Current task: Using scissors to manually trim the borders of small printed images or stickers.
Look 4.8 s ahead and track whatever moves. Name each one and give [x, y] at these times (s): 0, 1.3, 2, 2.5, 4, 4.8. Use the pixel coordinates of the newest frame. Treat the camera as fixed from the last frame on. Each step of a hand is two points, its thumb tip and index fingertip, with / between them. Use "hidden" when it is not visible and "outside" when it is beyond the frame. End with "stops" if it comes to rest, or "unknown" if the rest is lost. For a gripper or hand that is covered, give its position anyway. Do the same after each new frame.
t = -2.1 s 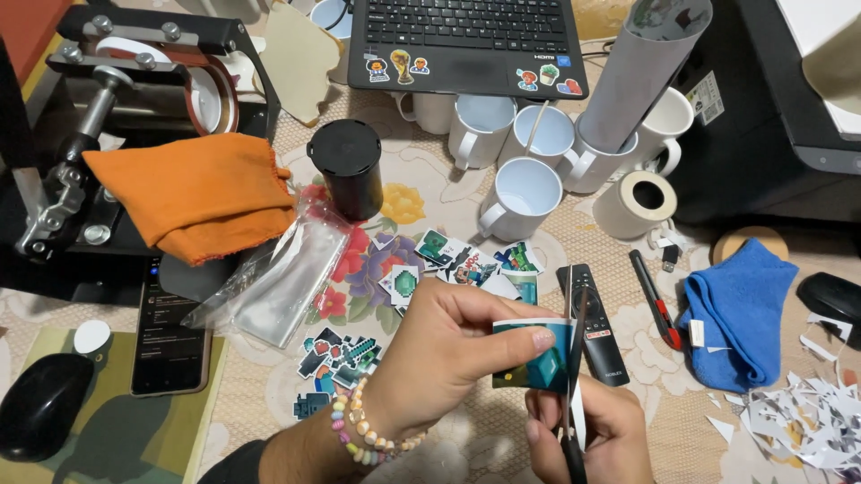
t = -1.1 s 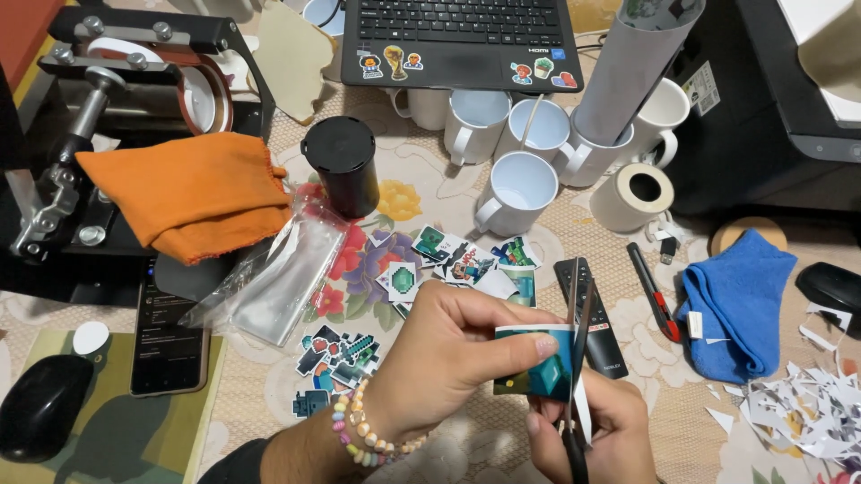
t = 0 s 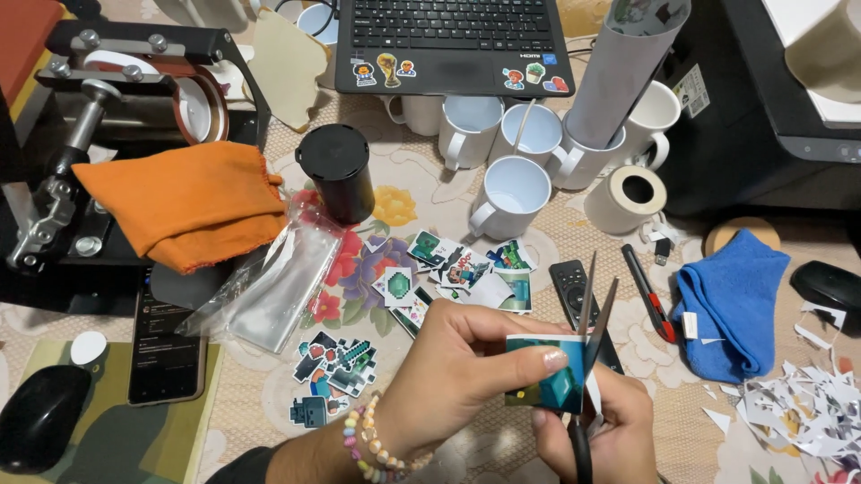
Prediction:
black-handled scissors: [581, 390] [599, 385] [584, 420] [565, 429] [572, 383] [569, 381]
green and blue rectangular sticker: [545, 372] [564, 366] [541, 387] [523, 396] [543, 319] [541, 316]
thin white paper strip: [593, 397] [598, 425] [566, 453] [548, 465] [566, 394] [567, 383]
left hand: [563, 365]/[572, 340] [564, 367]/[554, 374] [539, 393]/[532, 386] [528, 406]/[520, 399] [554, 325]/[521, 349] [551, 322]/[519, 347]
right hand: [532, 406]/[533, 379] [551, 404]/[549, 363] [544, 452]/[571, 462] [526, 475]/outside [527, 408]/[554, 413] [524, 401]/[548, 410]

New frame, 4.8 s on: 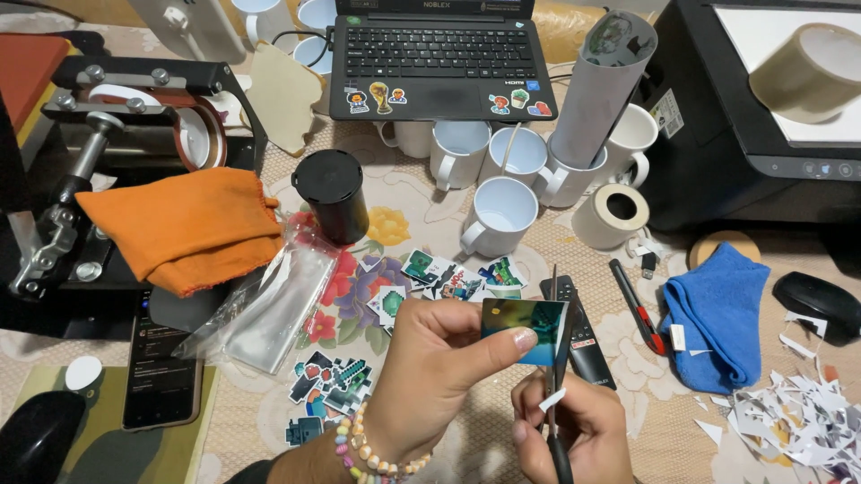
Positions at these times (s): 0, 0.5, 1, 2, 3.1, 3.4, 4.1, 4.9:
green and blue rectangular sticker: [523, 333] [520, 331] [520, 331] [514, 352] [517, 357] [510, 343] [530, 355] [516, 349]
left hand: [534, 339]/[503, 364] [532, 338]/[523, 346] [533, 335]/[528, 337] [531, 329]/[537, 313] [535, 334]/[542, 321] [526, 322]/[544, 309] [543, 335]/[556, 317] [531, 328]/[539, 315]
right hand: [511, 418]/[535, 426] [511, 413]/[531, 422] [511, 415]/[522, 418] [506, 414]/[529, 428] [508, 415]/[526, 425] [499, 426]/[520, 428] [521, 406]/[526, 408] [510, 410]/[518, 406]

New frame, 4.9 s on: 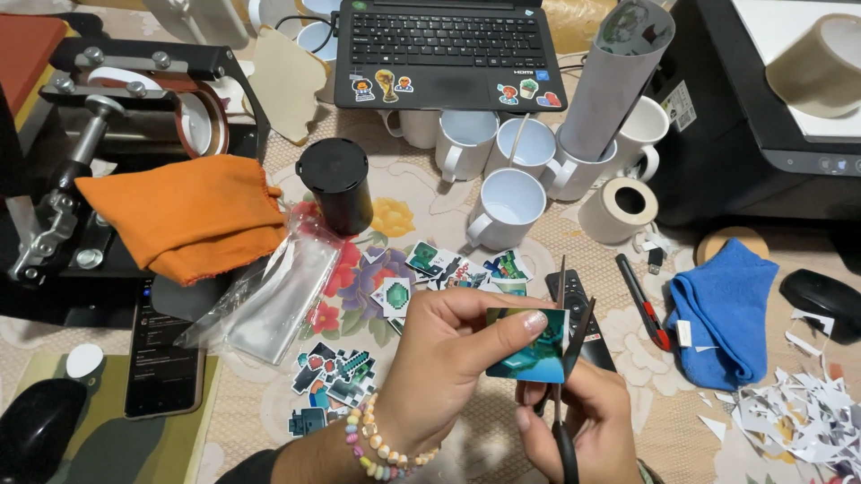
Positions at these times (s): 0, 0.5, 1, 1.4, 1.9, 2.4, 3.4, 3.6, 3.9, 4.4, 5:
black-handled scissors: [560, 387] [567, 385] [569, 383] [569, 383] [573, 379] [577, 377] [593, 421] [592, 428] [592, 434] [589, 441] [634, 430]
green and blue rectangular sticker: [526, 344] [534, 361] [537, 362] [536, 363] [539, 366] [542, 371] [535, 396] [533, 400] stops
left hand: [541, 322]/[550, 310] [553, 339]/[561, 323] [555, 342]/[562, 327] [554, 343]/[561, 328] [557, 346]/[564, 335] [559, 351]/[563, 346] [562, 386]/[567, 373] [561, 395]/[569, 384] [556, 405]/[566, 391] [560, 409]/[566, 395] [559, 401]/[560, 394]
right hand: [517, 405]/[525, 401] [525, 405]/[523, 389] [526, 401]/[528, 390] [530, 404]/[526, 386] [534, 405]/[528, 387] [540, 390]/[529, 373] [565, 442]/[586, 462] [575, 465]/[605, 483] outside outside outside

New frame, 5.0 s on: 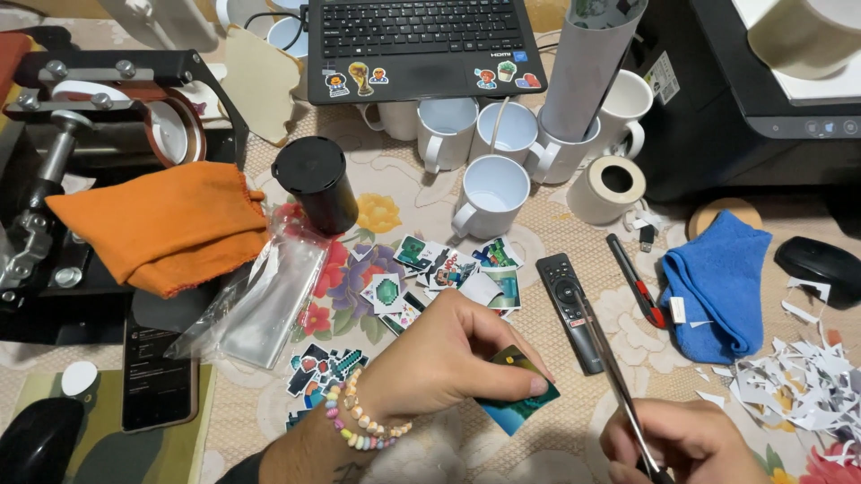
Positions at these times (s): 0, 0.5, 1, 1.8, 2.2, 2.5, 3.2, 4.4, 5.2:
black-handled scissors: [628, 410] [505, 459] [432, 456] stops
green and blue rectangular sticker: [517, 390] [391, 340] [342, 372] [333, 377] stops
thin white paper strip: hidden [455, 359] [455, 359] [539, 320] [510, 336] [508, 336] hidden hidden hidden
left hand: [545, 387]/[547, 380] [406, 344]/[384, 340] [355, 370]/[344, 358] [334, 339]/[334, 336] [334, 338]/[333, 336] [335, 339]/[334, 337] [337, 327]/[332, 330] [335, 336]/[332, 335] [336, 336]/[334, 334]
right hand: [591, 469]/[637, 471] outside/[508, 474] outside/[441, 449] [527, 362]/[529, 356] [510, 346]/[519, 344] [509, 346]/[523, 350] [791, 378]/[797, 394] [680, 317]/[696, 298] [807, 357]/[820, 345]

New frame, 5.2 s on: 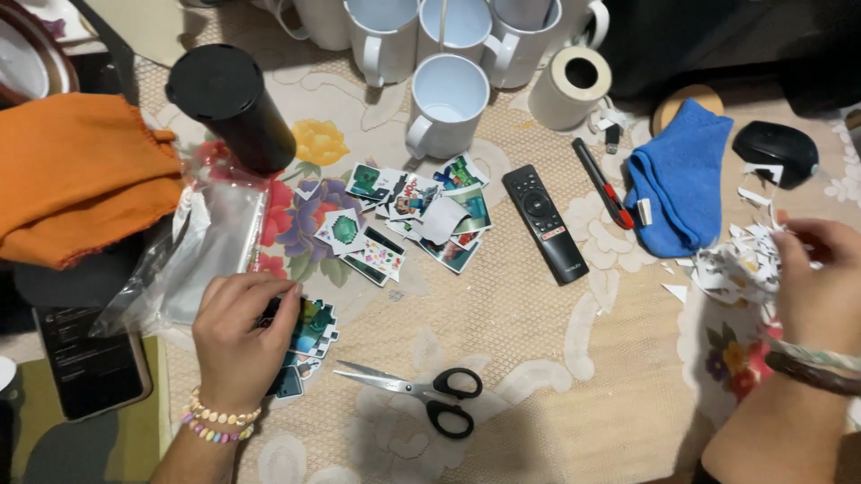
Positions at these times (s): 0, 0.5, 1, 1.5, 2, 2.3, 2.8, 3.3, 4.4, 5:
black-handled scissors: [421, 391] [416, 394] [421, 385] [490, 336] [504, 278] [511, 283] [513, 293] [495, 390] [486, 374] [485, 370]
green pixel emerald sticker: [343, 230] [343, 230] [344, 226] [343, 233] [405, 291] [416, 299] [440, 294] [457, 293] [438, 306] [439, 306]
left hand: [297, 286]/[294, 285] [302, 278]/[304, 274] [358, 249]/[345, 211] [357, 238]/[341, 241] [417, 300]/[399, 293] [429, 309]/[406, 301] [448, 305]/[448, 309] [466, 293]/[428, 329] [471, 308]/[429, 362] [470, 309]/[435, 349]
right hand: [764, 240]/[776, 227] [462, 416]/[439, 394] [466, 396]/[441, 384] [448, 362]/[471, 338] [450, 302]/[477, 288] [456, 303]/[489, 288] [459, 314]/[491, 303] [439, 417]/[475, 395] [433, 417]/[467, 391] [442, 389]/[477, 388]

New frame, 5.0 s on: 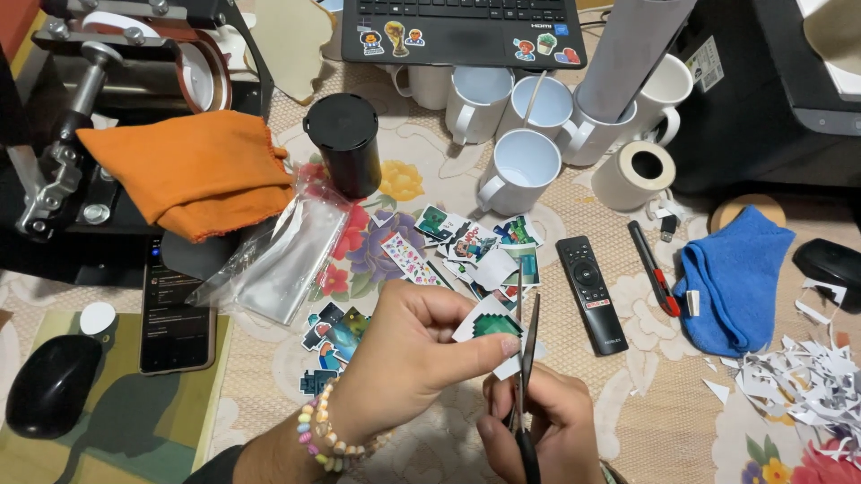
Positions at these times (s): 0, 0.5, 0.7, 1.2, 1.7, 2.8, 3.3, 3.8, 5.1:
black-handled scissors: [521, 403] [523, 398] [527, 382] [535, 373] [537, 371] [544, 384] [543, 384] [541, 391] [553, 372]
green pixel emerald sticker: [494, 333] [497, 337] [505, 327] [514, 323] [517, 325] [518, 335] [519, 335] [516, 340] [540, 328]
left hand: [520, 342]/[484, 370] [518, 345]/[492, 374] [527, 342]/[492, 372] [524, 326]/[508, 362] [527, 330]/[509, 363] [529, 341]/[501, 359] [530, 340]/[498, 358] [525, 344]/[486, 360] [553, 325]/[534, 373]
right hand: [477, 413]/[508, 422] [477, 403]/[509, 415] [478, 393]/[508, 404] [489, 384]/[511, 391] [489, 386]/[508, 392] [499, 410]/[523, 414] [495, 402]/[523, 413] [499, 411]/[529, 425] [509, 388]/[535, 401]

